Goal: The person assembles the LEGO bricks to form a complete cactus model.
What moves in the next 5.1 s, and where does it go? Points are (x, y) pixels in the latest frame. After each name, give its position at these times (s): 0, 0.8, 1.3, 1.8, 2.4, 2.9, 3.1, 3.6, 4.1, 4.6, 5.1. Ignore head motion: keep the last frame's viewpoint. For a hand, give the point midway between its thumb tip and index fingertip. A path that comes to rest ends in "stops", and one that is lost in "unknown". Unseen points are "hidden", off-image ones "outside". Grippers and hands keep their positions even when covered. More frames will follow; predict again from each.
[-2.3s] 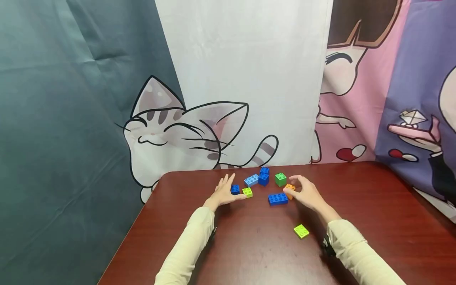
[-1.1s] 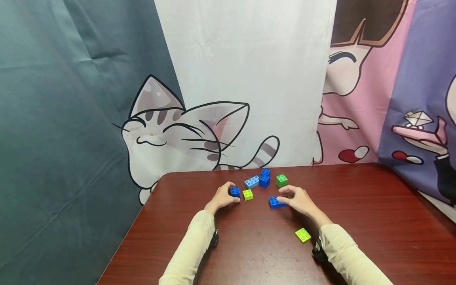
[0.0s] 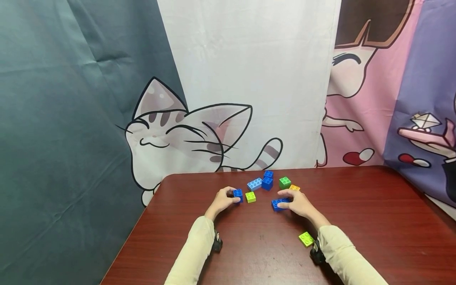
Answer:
small square dark blue brick: (238, 195) (238, 195) (238, 195) (237, 196) (243, 199) (254, 203) (258, 205) (263, 206) (264, 203) (265, 203) (266, 209)
long dark blue brick: (281, 203) (282, 204) (281, 204) (281, 204) (281, 204) (281, 200) (279, 200) (277, 196) (273, 194) (272, 196) (271, 201)
left hand: (238, 196) (237, 197) (237, 197) (237, 197) (243, 199) (254, 203) (259, 206) (264, 207) (266, 202) (265, 202) (265, 206)
right hand: (278, 200) (286, 191) (279, 199) (277, 206) (278, 206) (277, 203) (276, 202) (272, 198) (268, 194) (266, 197) (265, 201)

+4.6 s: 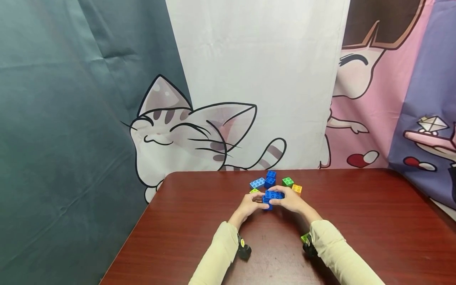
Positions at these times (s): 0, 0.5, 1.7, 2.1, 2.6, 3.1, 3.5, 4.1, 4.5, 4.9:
small square dark blue brick: (267, 203) (268, 209) (268, 213) (268, 213) (268, 213) (269, 213) (268, 213) stops
left hand: (268, 201) (267, 205) (267, 209) (266, 209) (266, 208) (266, 209) (266, 208) (265, 208) (264, 206) (259, 200)
right hand: (269, 197) (267, 201) (266, 205) stops

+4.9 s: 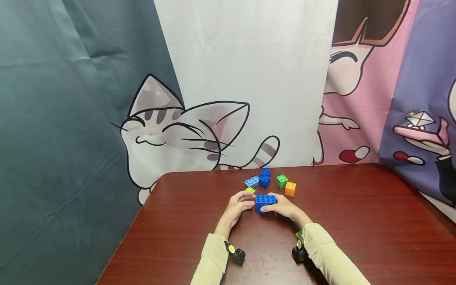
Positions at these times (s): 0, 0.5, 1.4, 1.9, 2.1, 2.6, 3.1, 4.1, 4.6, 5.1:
small square lime green brick: (250, 191) (249, 191) (249, 192) (248, 191) (247, 191) (244, 191) (245, 190) (254, 190) (259, 193) (260, 195)
left hand: (253, 198) (247, 193) (251, 194) (249, 193) (249, 193) (245, 193) (247, 193) (255, 192) (260, 193) (261, 196)

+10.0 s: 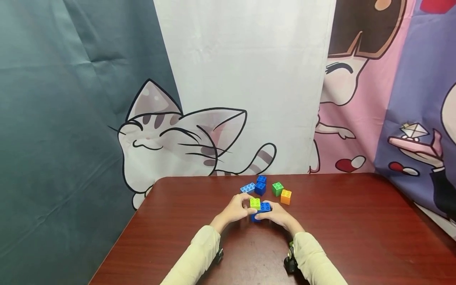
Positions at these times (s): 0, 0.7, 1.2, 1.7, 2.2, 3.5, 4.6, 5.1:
left hand: (257, 207) (256, 207) (256, 207) (256, 207) (257, 207) (256, 206) (252, 191) (250, 188)

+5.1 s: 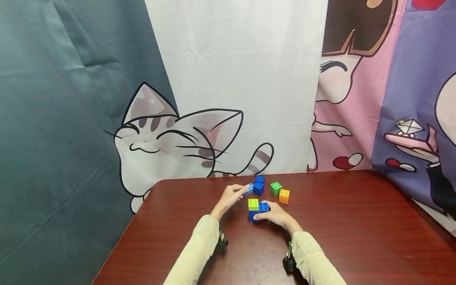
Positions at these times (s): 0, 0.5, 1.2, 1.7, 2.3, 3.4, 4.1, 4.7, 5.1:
long flat light blue brick: (248, 189) (248, 189) (246, 188) (247, 189) (243, 194) (240, 196) (241, 192) (245, 188) (246, 186)
left hand: (248, 189) (246, 188) (244, 192) (246, 193) (240, 200) (238, 203) (238, 197) (242, 193) (243, 192)

